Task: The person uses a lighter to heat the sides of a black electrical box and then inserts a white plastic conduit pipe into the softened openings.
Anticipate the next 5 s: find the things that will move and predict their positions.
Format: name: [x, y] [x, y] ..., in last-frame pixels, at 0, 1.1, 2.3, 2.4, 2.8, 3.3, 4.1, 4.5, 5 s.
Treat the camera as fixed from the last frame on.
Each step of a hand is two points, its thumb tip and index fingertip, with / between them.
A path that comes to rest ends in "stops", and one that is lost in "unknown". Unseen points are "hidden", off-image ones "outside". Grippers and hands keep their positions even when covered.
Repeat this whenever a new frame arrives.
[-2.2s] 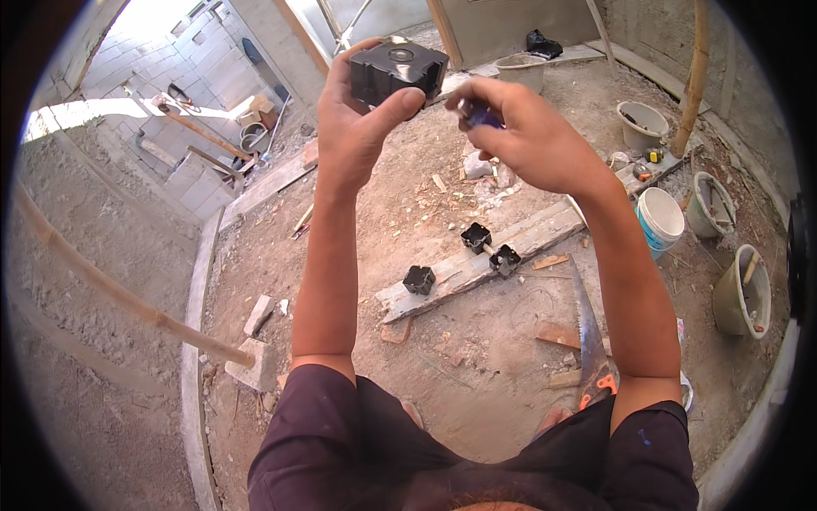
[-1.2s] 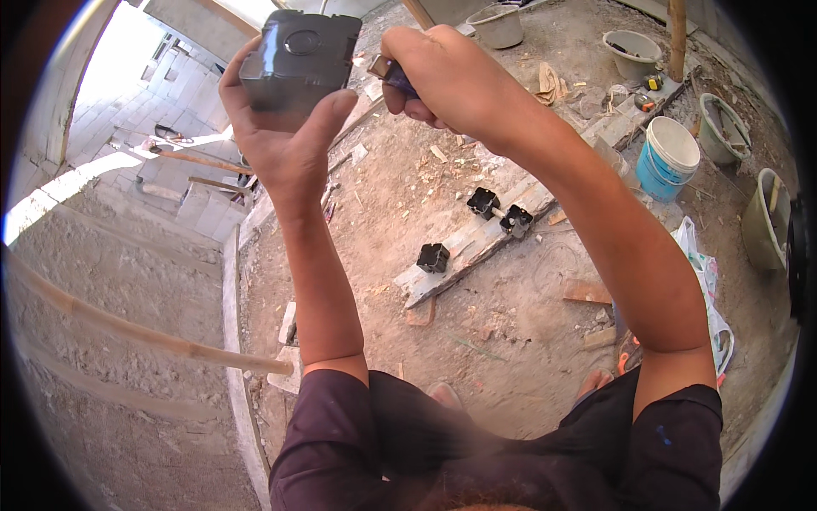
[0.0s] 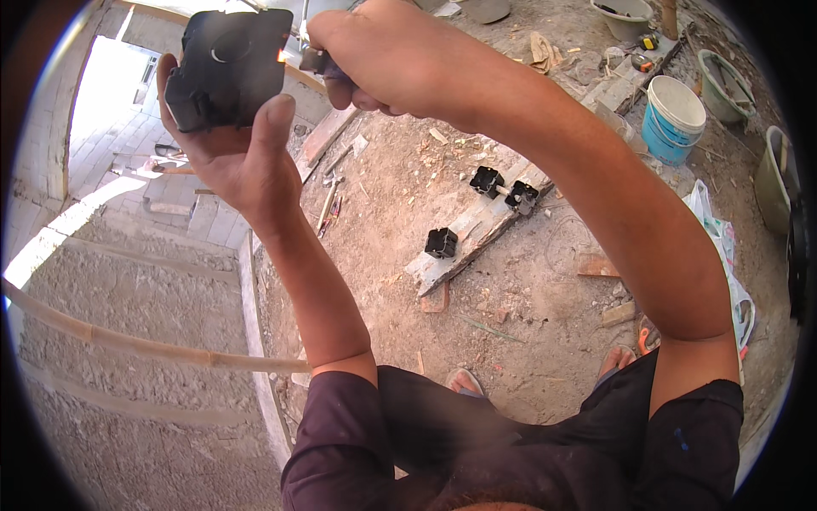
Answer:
black electrical box: [230, 70] [210, 75] [222, 74] [221, 74] [220, 75] [223, 72] [190, 80] [181, 85] [176, 90]
purple lighter: [324, 63] [309, 64] [298, 64] [299, 65] [301, 70] [299, 68] [286, 78] [283, 83] [282, 87]
left hand: [291, 90]/[170, 70] [233, 90]/[185, 72] [215, 92]/[212, 85] [208, 92]/[211, 87] [205, 95]/[208, 91] [221, 91]/[206, 81] [171, 162]/[174, 86] [181, 165]/[164, 96] [176, 173]/[171, 102]
right hand: [316, 48]/[323, 65] [333, 62]/[326, 58] [343, 82]/[333, 82] [342, 83]/[333, 84] [335, 62]/[334, 70] [321, 67]/[325, 78] [293, 102]/[286, 111] [281, 99]/[278, 114] [285, 104]/[282, 119]

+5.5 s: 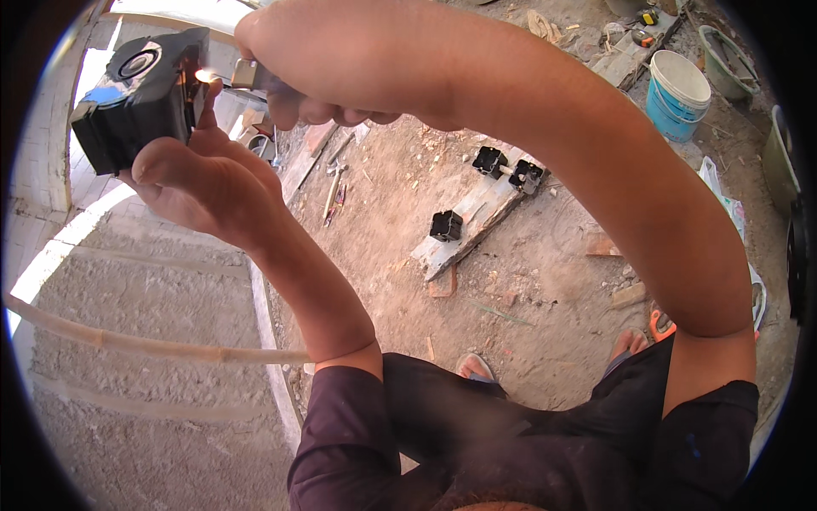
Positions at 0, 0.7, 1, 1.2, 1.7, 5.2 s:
black electrical box: [143, 98] [124, 101] [128, 97] [132, 92] [130, 94] [149, 81]
purple lighter: [258, 77] [234, 79] [230, 78] [232, 77] [238, 78] [267, 58]
left hand: [132, 172]/[136, 127] [119, 188]/[137, 115] [121, 183]/[136, 107] [126, 179]/[142, 106] [124, 178]/[141, 105] [103, 189]/[134, 72]
right hand: [269, 95]/[269, 109] [232, 83]/[249, 86] [243, 82]/[256, 84] [249, 82]/[259, 83] [253, 85]/[258, 87] [274, 79]/[262, 84]

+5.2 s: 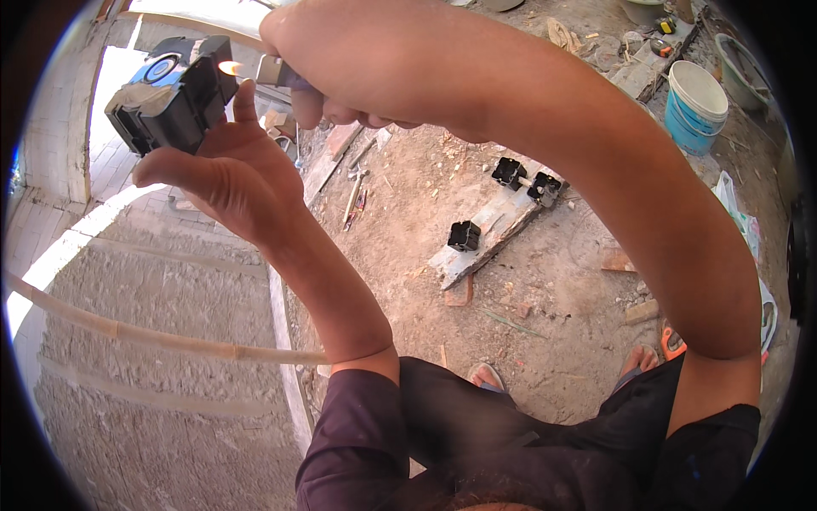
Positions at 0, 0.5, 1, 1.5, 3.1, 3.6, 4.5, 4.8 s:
black electrical box: [172, 96] [170, 99] [187, 90] [210, 82] [303, 164] [289, 170] [289, 157] [285, 146]
white plastic conduit pipe: hidden hidden hidden hidden [424, 153] [417, 153] [449, 162] [454, 137]
purple lighter: [286, 74] [290, 80] [279, 79] [447, 53] [484, 171] [475, 176] [483, 145] [494, 125]
left hand: [129, 196]/[156, 84] [188, 182]/[160, 102] [211, 147]/[155, 107] [205, 106]/[182, 90] [276, 169]/[293, 162] [269, 166]/[281, 165] [271, 151]/[280, 154] [255, 156]/[276, 144]
right hand: [294, 95]/[283, 98] [298, 96]/[290, 99] [279, 88]/[296, 84] [384, 3]/[413, 28] [490, 165]/[424, 149] [485, 168]/[413, 152] [460, 170]/[435, 146] [463, 142]/[456, 132]

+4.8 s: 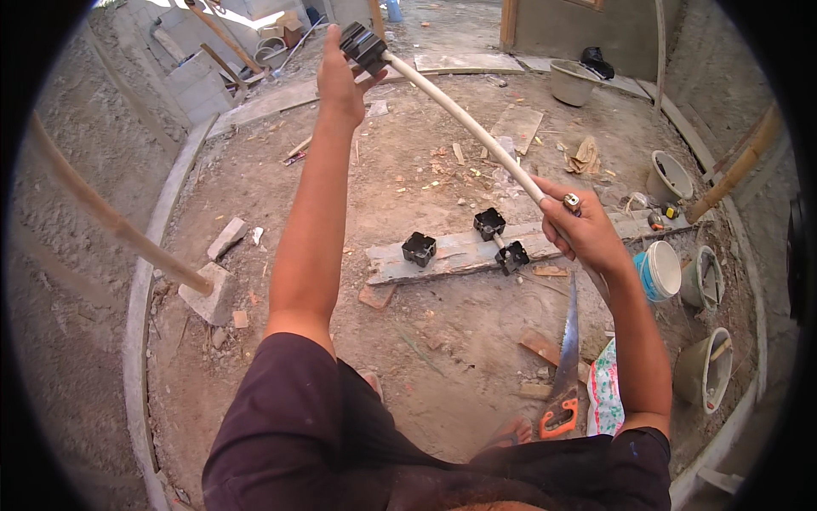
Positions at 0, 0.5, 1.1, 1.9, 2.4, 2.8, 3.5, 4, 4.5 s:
black electrical box: [364, 49] [413, 15] [347, 41] [411, 42] [475, 44] [514, 68] [508, 60] [491, 44] [537, 97]
white plastic conduit pipe: [526, 181] [571, 166] [569, 174] [595, 258] [647, 298] stops
purple lighter: [572, 204] [620, 196] [608, 189] [607, 252] [600, 141] [588, 130] [661, 130] [641, 132] [656, 126]
left hand: [336, 29]/[352, 38] [388, 19]/[395, 14] [336, 21]/[349, 36] [369, 22]/[427, 36] [443, 22]/[486, 31] [489, 44]/[524, 47] [495, 43]/[522, 47] [482, 31]/[503, 33] [540, 142]/[541, 44]
right hand: [546, 197]/[530, 179] [594, 191]/[576, 187] [585, 185]/[577, 182] [606, 251]/[608, 250] [568, 120]/[582, 100] [551, 106]/[563, 76] [635, 104]/[633, 107] [610, 120]/[608, 110] [621, 106]/[613, 88]

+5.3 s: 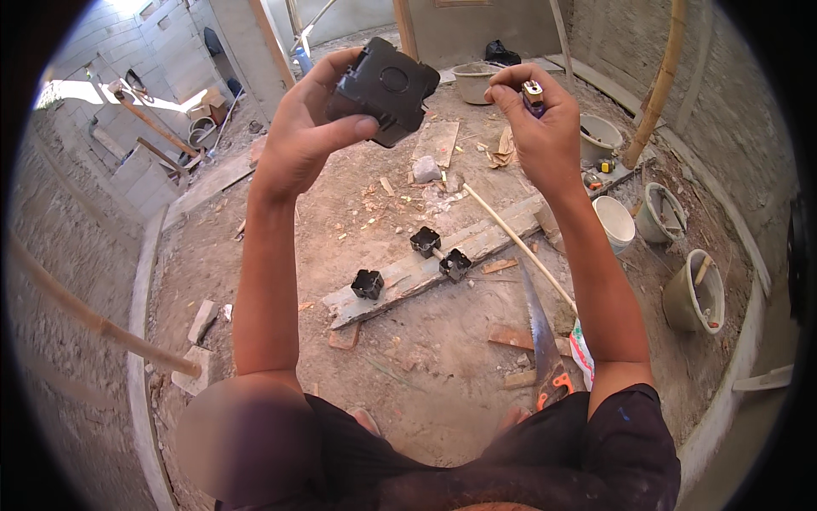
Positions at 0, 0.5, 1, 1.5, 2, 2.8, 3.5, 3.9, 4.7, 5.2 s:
black electrical box: [386, 91] [383, 96] [327, 70] [254, 152] [261, 174] [222, 156] [246, 128] [267, 126] [213, 202] [303, 233]
white plastic conduit pipe: [534, 258] [534, 258] [534, 258] [526, 253] [400, 214] [313, 235] [301, 234] [348, 237] [472, 220] [504, 221]
purple lighter: [534, 98] [485, 111] [518, 129] [492, 176] [465, 224] [426, 238] [444, 201] [480, 193] [532, 208] [521, 222]
left hand: [375, 122]/[371, 58] [348, 100]/[380, 68] [288, 60]/[341, 58] [236, 106]/[256, 104] [240, 159]/[261, 162] [213, 143]/[228, 143] [221, 111]/[244, 112] [227, 94]/[263, 97] [181, 201]/[198, 195] [288, 216]/[300, 225]
right hand: [493, 86]/[489, 83] [432, 112]/[438, 117] [510, 135]/[512, 131] [530, 256]/[529, 245] [450, 223]/[433, 191] [422, 233]/[390, 201] [428, 204]/[401, 166] [458, 204]/[441, 188] [514, 212]/[516, 204] [520, 225]/[520, 220]

